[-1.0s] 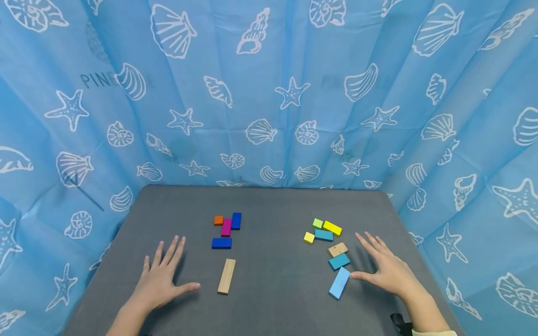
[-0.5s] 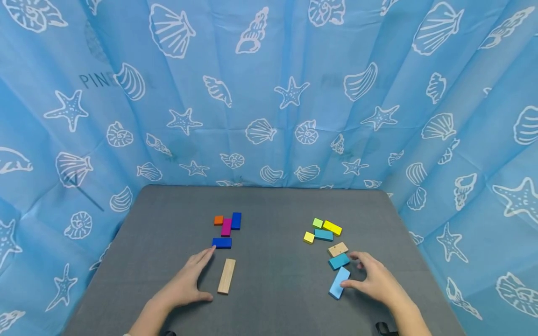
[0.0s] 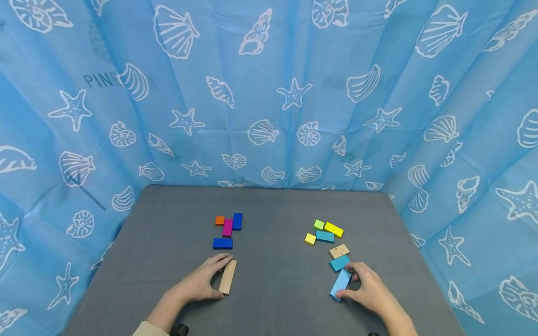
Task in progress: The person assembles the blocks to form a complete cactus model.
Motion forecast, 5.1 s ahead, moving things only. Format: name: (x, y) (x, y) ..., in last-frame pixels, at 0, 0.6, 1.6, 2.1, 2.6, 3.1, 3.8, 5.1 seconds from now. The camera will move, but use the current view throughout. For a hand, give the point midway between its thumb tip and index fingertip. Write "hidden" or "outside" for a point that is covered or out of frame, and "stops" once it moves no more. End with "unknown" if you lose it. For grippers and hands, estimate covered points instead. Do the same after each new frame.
long natural wood block: (228, 277) (230, 278) (259, 282) (271, 283) (276, 283) stops
long light blue block: (340, 284) (340, 284) (327, 275) (313, 262) (296, 249) (285, 243) (276, 250) (275, 253)
left hand: (235, 277) (239, 278) (268, 282) (280, 284) (285, 284) (283, 288) (279, 288) (285, 275)
right hand: (345, 280) (343, 286) (330, 275) (316, 262) (300, 248) (289, 242) (278, 249) (292, 239)

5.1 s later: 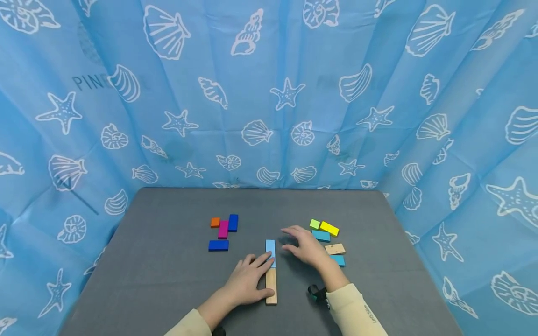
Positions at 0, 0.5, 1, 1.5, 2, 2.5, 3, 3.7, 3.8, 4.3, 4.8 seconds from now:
small yellow square block: hidden (306, 238) (306, 238) (299, 233) (289, 230) (278, 228) (271, 232) stops
right hand: (287, 239) (308, 238) (309, 239) (301, 235) (292, 231) (281, 229) (273, 233) (272, 235) (272, 235) (275, 232) (285, 234)

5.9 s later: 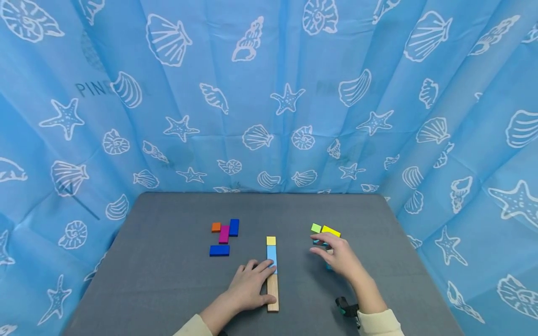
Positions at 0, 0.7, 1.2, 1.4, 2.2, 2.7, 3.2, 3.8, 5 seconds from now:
teal rectangular block: (329, 266) (334, 265) (335, 266) (335, 267) (320, 250) (306, 251) (294, 251) (287, 253) (286, 253)
right hand: (315, 245) (335, 256) (338, 268) (337, 268) (322, 251) (308, 252) (296, 252) (289, 253) (308, 248)

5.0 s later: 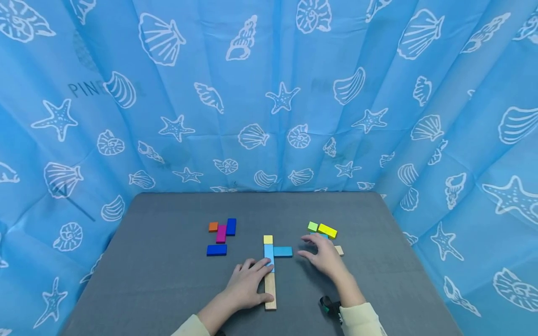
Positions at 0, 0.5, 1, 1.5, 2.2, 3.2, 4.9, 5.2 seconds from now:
short natural wood block: (339, 250) (339, 250) (333, 250) (332, 251) (320, 234) (296, 228) hidden (287, 238)
right hand: (305, 246) (325, 245) (338, 248) (339, 252) (326, 234) (302, 228) unknown

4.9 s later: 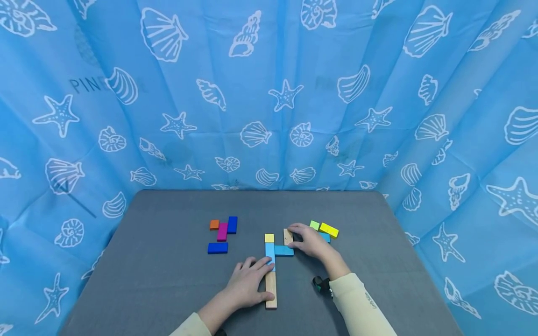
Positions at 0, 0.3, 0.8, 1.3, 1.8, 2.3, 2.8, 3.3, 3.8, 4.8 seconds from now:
yellow rectangular block: (329, 230) (329, 230) (329, 230) (330, 230) (334, 229) (335, 232) (334, 232) (336, 222) (324, 217) (303, 215)

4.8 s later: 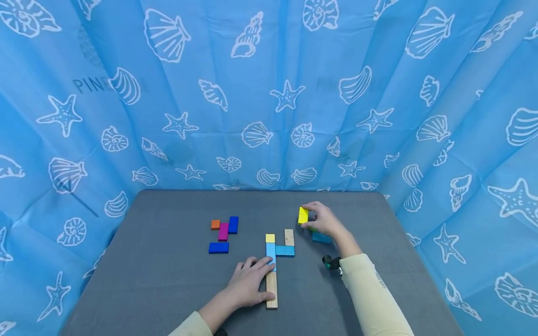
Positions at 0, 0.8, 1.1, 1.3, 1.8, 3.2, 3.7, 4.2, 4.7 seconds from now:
yellow rectangular block: (303, 216) (293, 218) (289, 219) stops

